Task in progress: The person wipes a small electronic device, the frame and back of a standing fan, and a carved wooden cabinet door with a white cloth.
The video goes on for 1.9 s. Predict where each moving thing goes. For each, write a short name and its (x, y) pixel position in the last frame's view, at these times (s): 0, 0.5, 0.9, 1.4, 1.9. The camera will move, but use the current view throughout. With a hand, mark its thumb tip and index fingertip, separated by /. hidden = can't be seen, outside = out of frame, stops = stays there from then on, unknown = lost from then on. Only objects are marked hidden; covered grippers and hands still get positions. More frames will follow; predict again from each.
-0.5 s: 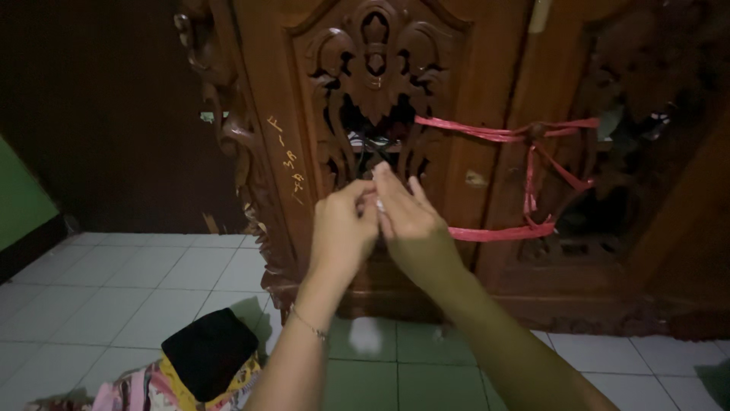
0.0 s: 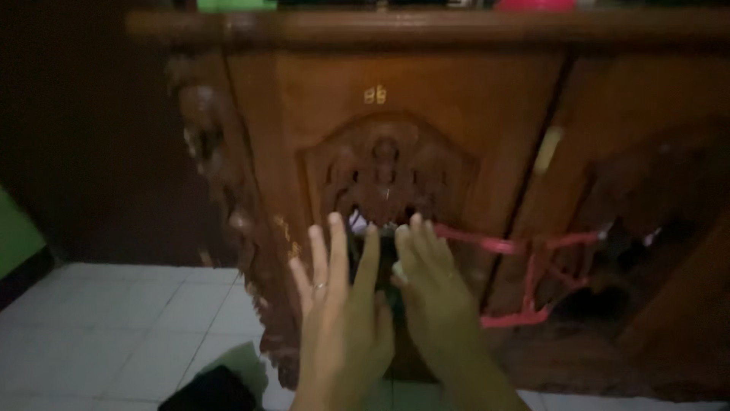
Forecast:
small white cloth: (399, 272) outside outside outside outside
left hand: (374, 297)/(372, 225) (374, 93)/outside (397, 88)/(377, 6) outside unknown
right hand: (398, 272)/(401, 233) (409, 64)/outside (418, 103)/(414, 55) (398, 35)/outside unknown

